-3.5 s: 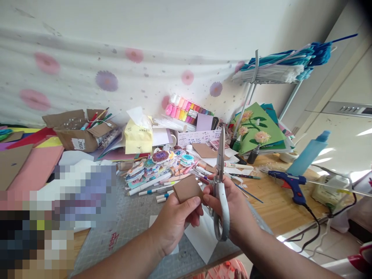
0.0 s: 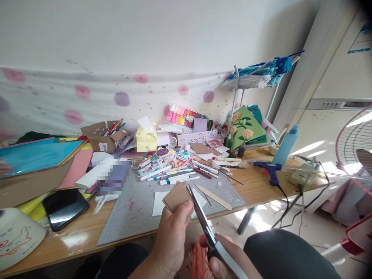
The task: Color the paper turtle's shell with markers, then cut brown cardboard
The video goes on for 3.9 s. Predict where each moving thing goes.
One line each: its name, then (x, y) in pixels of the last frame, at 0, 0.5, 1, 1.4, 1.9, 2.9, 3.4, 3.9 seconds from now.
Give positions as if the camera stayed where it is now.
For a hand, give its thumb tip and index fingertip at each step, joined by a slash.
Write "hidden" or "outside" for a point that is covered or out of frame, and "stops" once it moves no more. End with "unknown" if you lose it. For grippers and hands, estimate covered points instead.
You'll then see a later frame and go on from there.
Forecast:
small brown cardboard piece: (177, 198) (189, 220) (188, 223) (191, 226) (193, 230) (186, 245) (183, 255) (197, 262)
large silver scissors: hidden hidden (235, 257) (225, 262) (225, 265) (232, 260) (236, 258) (210, 220)
left hand: (192, 201)/(189, 195) (207, 228)/(200, 229) (204, 238)/(202, 224) (204, 241)/(205, 233) (210, 248)/(218, 237) (189, 270)/(197, 256) outside/(194, 268) outside/(182, 273)

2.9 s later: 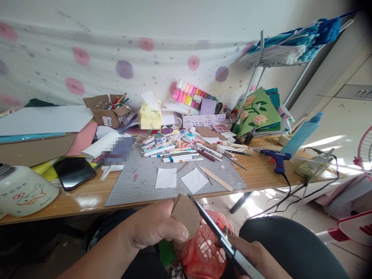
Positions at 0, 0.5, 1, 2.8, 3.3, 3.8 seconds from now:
small brown cardboard piece: (186, 215) (183, 223) (196, 230) (174, 184) (170, 186) (173, 190)
large silver scissors: (230, 232) (235, 231) (212, 196) hidden hidden (223, 218)
left hand: (188, 236)/(196, 225) (181, 250)/(192, 234) (185, 250)/(181, 237) (185, 182)/(175, 198) (182, 188)/(180, 196) (183, 195)/(183, 199)

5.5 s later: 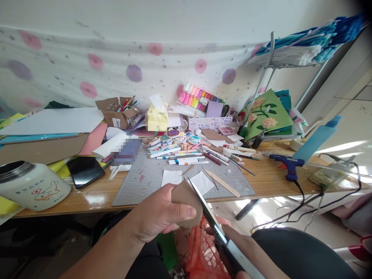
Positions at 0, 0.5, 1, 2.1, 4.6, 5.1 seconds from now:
small brown cardboard piece: (187, 201) (186, 203) (201, 233) (200, 205) (186, 206) (181, 213)
large silver scissors: hidden (222, 240) (245, 234) (237, 232) hidden hidden
left hand: (200, 212)/(203, 212) (198, 215)/(200, 213) (216, 255)/(215, 241) (218, 208)/(211, 211) (203, 209)/(198, 213) (196, 217)/(192, 223)

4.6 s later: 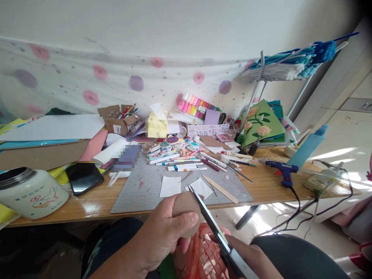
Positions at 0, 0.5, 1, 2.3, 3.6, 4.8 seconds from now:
small brown cardboard piece: (186, 211) (182, 218) (186, 214) (190, 223) outside (173, 243)
large silver scissors: hidden hidden (245, 229) (217, 189) (269, 225) outside
left hand: (202, 213)/(198, 218) (195, 222)/(192, 228) (198, 221)/(194, 228) (185, 262)/(198, 200) outside/(243, 245) (187, 239)/(191, 228)

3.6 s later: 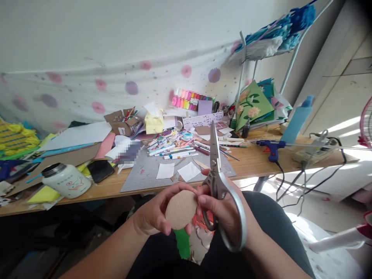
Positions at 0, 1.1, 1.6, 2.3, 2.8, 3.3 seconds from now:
small brown cardboard piece: (181, 209) (148, 195) (132, 196) (143, 191) (155, 191) (160, 189)
large silver scissors: (217, 180) (177, 219) (160, 219) (166, 209) (186, 190) (182, 174)
left hand: (167, 237)/(194, 192) (155, 190)/(162, 186) (141, 190)/(146, 189) (151, 185)/(155, 184) (162, 189)/(167, 192) (162, 194)/(161, 191)
right hand: (197, 195)/(203, 173) (174, 245)/(171, 215) (152, 251)/(160, 215) (159, 226)/(157, 217) (174, 202)/(179, 188) (166, 178)/(179, 167)

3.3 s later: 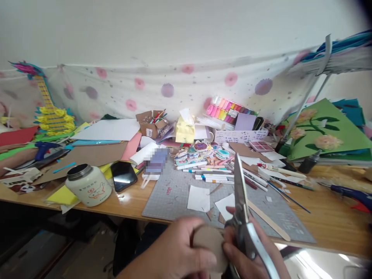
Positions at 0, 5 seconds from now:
small brown cardboard piece: (209, 246) (157, 183)
large silver scissors: (245, 229) (300, 195)
left hand: (214, 260)/(210, 247) (162, 184)/(158, 191)
right hand: (223, 233)/(230, 207) (311, 203)/(304, 192)

